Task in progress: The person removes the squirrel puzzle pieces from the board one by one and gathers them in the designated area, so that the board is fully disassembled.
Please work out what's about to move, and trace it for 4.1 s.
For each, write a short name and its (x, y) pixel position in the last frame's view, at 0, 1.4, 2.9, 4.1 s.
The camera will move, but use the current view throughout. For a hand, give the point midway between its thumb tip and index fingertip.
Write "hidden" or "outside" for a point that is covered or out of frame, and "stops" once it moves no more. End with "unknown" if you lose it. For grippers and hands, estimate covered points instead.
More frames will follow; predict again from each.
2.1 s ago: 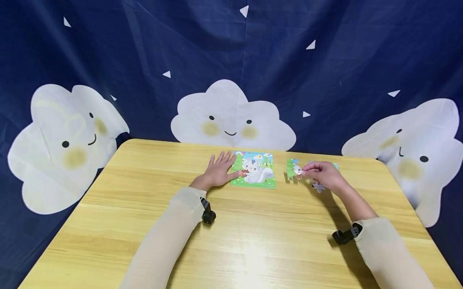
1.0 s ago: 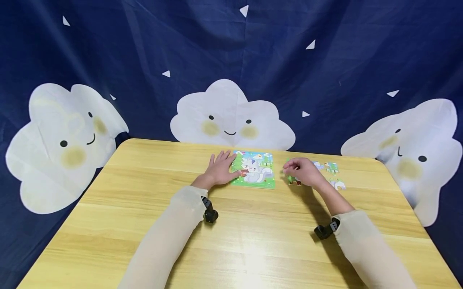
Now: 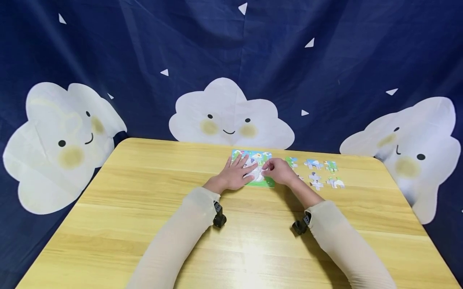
corner puzzle piece with squirrel tail and grass: (265, 179) (266, 175) (343, 198) (344, 202)
right hand: (262, 172) (267, 167) (343, 192) (334, 185)

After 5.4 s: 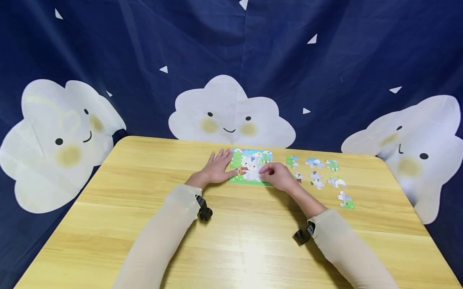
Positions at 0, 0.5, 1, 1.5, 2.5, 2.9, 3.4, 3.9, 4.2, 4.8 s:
edge puzzle piece with white squirrel body: (252, 177) (252, 177) (252, 177) (260, 174) (322, 196) (323, 201) stops
right hand: (259, 176) (259, 178) (260, 177) (269, 174) (333, 196) (333, 201) (323, 191) (282, 173) (258, 169) (243, 172)

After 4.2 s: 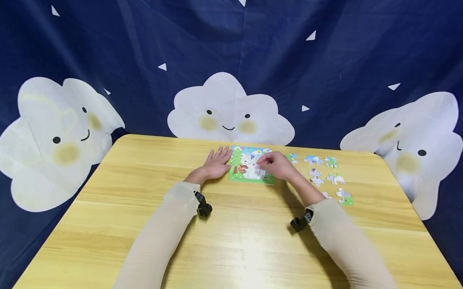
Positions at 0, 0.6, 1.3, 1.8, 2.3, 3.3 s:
corner puzzle piece with tree trunk and grass: (237, 174) (237, 174) (238, 173) (249, 172) (282, 178) hidden
right hand: (258, 166) (242, 170) (242, 170) (254, 168) (286, 175) unknown

